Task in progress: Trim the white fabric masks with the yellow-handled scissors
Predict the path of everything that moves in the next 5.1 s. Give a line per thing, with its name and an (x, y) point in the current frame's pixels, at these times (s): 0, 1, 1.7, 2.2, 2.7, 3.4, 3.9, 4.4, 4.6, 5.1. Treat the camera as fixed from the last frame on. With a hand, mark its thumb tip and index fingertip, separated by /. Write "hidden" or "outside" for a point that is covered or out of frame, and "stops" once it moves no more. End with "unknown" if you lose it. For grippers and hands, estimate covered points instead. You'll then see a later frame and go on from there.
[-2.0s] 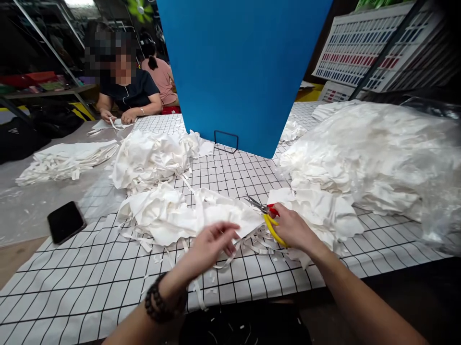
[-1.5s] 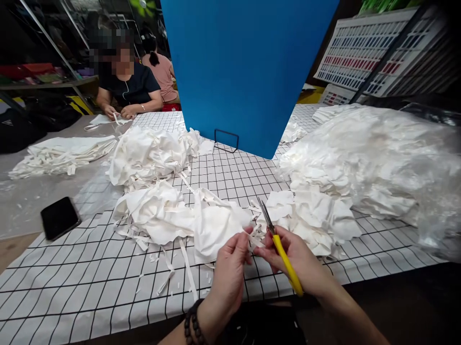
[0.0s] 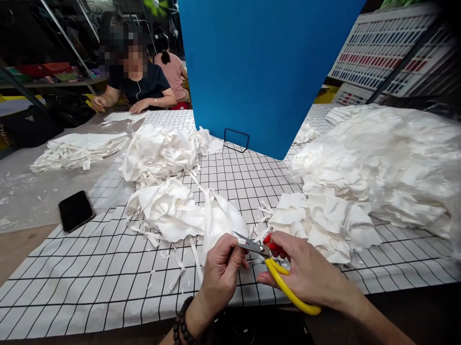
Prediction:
yellow and red handled scissors: (272, 261) (272, 262) (298, 238) (289, 215) (384, 165) (277, 220) (296, 205) (284, 213) (255, 221) (267, 216)
white fabric mask: (222, 220) (224, 222) (232, 216) (197, 204) (183, 202) stops
white fabric mask: (298, 214) (298, 214) (298, 214) (300, 239) (293, 201) (248, 214) (244, 192) (237, 218) (234, 217) (231, 229)
left hand: (241, 247)/(249, 255) (243, 252)/(249, 262) (222, 232)/(229, 239) (227, 211)/(218, 201) (261, 209)/(263, 204) (233, 199)/(248, 198) (214, 175)/(230, 169) (214, 191)/(234, 177) (214, 192)/(231, 174) (195, 203)/(201, 196)
right hand: (260, 276)/(274, 259) (258, 274)/(274, 263) (278, 244)/(291, 247) (289, 220)/(289, 213) (331, 176)/(353, 175) (263, 230)/(267, 221) (280, 217)/(288, 210) (270, 225)/(272, 217) (249, 235)/(250, 222) (249, 229)/(253, 219)

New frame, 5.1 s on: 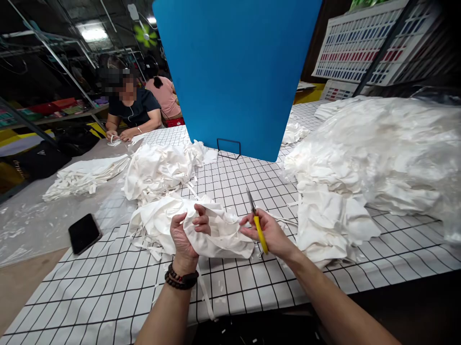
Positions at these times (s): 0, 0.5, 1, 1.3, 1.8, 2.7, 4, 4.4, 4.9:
yellow and red handled scissors: (256, 219) (262, 201) (275, 238) (276, 255) (257, 243) (275, 255) (272, 257) (276, 240) (286, 206)
white fabric mask: (220, 236) (194, 209) (235, 214) (233, 217) (233, 218) (231, 217) (232, 218) (231, 217) (224, 218)
left hand: (188, 215)/(193, 207) (186, 199)/(188, 206) (259, 184)/(246, 190) (258, 244)/(263, 262) (248, 244)/(250, 253) (246, 240)/(251, 247) (248, 245)/(253, 253) (251, 244)/(260, 251) (212, 225)/(212, 217)
right hand: (240, 233)/(245, 224) (244, 211)/(250, 207) (258, 241)/(260, 239) (257, 261)/(261, 261) (251, 245)/(253, 239) (271, 262)/(279, 252) (265, 261)/(277, 260) (260, 243)/(265, 249) (265, 213)/(274, 216)

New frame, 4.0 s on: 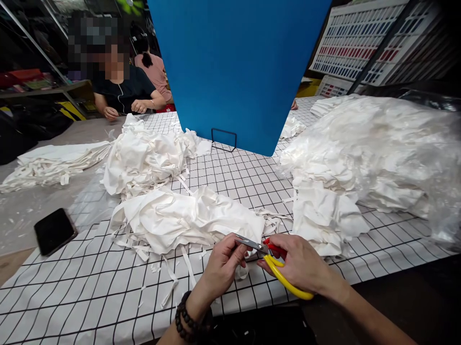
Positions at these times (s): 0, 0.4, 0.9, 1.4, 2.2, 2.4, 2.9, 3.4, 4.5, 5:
yellow and red handled scissors: (270, 257) (276, 240) (289, 204) (306, 204) (291, 236) (261, 248) (247, 242) (259, 261) (259, 264) (317, 233)
white fabric mask: (230, 217) (228, 216) (217, 222) (220, 228) (245, 240) (224, 239) (212, 236) (229, 238) (229, 238) (251, 248)
left hand: (247, 245)/(252, 254) (250, 244)/(258, 251) (207, 223)/(206, 214) (182, 195)/(192, 197) (229, 237)/(231, 245) (238, 251)/(240, 258) (226, 248)/(232, 254) (230, 249)/(237, 254) (229, 252)/(235, 263) (254, 258)/(247, 243)
right hand: (263, 260)/(275, 260) (260, 243)/(263, 249) (266, 211)/(275, 214) (283, 209)/(293, 211) (277, 241)/(282, 233) (246, 255)/(250, 241) (232, 249)/(240, 240) (245, 276)/(260, 258) (247, 274)/(266, 269) (294, 233)/(306, 239)

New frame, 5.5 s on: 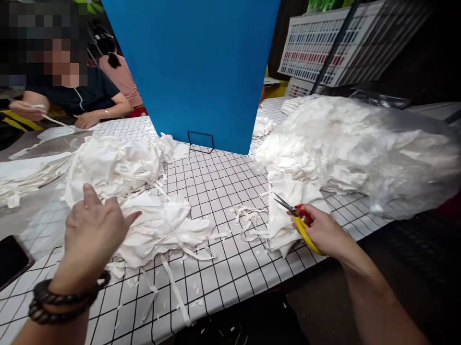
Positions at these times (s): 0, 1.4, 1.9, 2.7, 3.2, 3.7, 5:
yellow and red handled scissors: hidden (278, 224) (239, 231) (269, 216) (266, 228) (270, 255) (285, 250)
white fabric mask: (288, 203) (253, 216) (246, 213) (239, 219) (245, 218) (255, 215) (253, 216)
left hand: (150, 201)/(130, 201) (236, 225)/(234, 226) (221, 243)/(219, 247) (241, 238)/(248, 243) (241, 239)/(253, 246) (243, 241)/(250, 250) (239, 238)/(246, 250)

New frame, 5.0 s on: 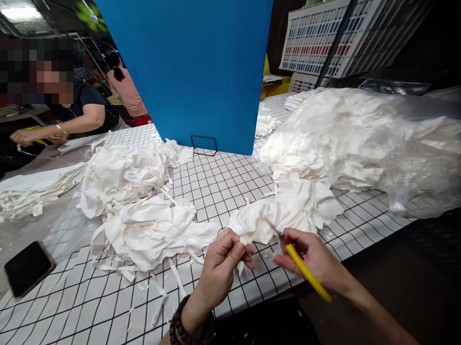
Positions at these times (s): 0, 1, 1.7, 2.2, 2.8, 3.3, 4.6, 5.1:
yellow and red handled scissors: (293, 254) (275, 132) (237, 218) (235, 236) (248, 237) (246, 250) hidden (289, 223)
white fabric mask: (255, 219) (215, 195) (210, 202) (209, 208) (207, 210) (207, 210) (171, 208) (163, 214)
white fabric mask: hidden (273, 218) (273, 218) (273, 218) (273, 218) (273, 218) (273, 218) (288, 206)
left hand: (242, 243)/(250, 254) (150, 212)/(153, 212) (216, 229)/(226, 238) (219, 243)/(227, 252) (215, 239)/(223, 241) (220, 243)/(227, 255) (121, 197)/(127, 199) (272, 240)/(268, 231)
right hand: (274, 258)/(286, 253) (252, 146)/(259, 142) (221, 233)/(228, 228) (223, 238)/(227, 230) (238, 246)/(243, 234) (235, 267)/(248, 247) unknown

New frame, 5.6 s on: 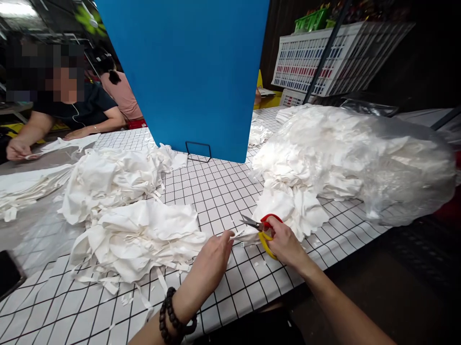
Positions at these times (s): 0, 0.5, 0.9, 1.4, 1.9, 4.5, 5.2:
yellow and red handled scissors: (263, 231) (216, 205) (242, 226) (254, 263) (255, 268) (257, 218) (253, 208)
white fabric mask: (275, 209) (250, 209) (202, 224) (207, 221) (209, 223) (193, 269) (215, 274)
left hand: (233, 242)/(236, 240) (243, 258)/(253, 265) (216, 256)/(224, 263) (226, 257)/(232, 268) (229, 261)/(235, 272) (203, 253)/(219, 265) (227, 264)/(233, 246)
right hand: (266, 235)/(265, 232) (220, 211)/(217, 208) (231, 235)/(240, 230) (247, 278)/(260, 264) (248, 279)/(261, 269) (234, 223)/(238, 219) (235, 218)/(245, 214)

